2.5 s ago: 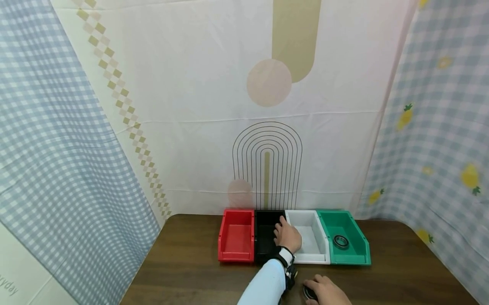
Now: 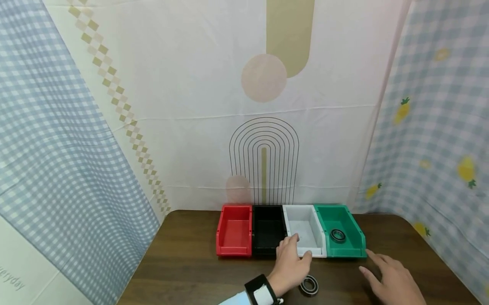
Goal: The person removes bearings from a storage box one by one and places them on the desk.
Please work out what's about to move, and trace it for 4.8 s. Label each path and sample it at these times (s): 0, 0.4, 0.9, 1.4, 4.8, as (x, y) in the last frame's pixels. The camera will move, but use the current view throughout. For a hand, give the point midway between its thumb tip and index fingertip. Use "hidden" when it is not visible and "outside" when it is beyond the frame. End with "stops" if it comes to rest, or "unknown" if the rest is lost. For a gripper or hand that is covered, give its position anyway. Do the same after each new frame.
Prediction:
left hand: (309, 241) (325, 230) (325, 214) (328, 222) (326, 220)

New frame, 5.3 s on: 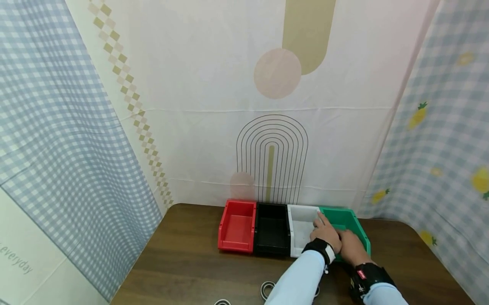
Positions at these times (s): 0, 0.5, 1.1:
black and silver ball bearing: hidden (347, 238) (356, 270)

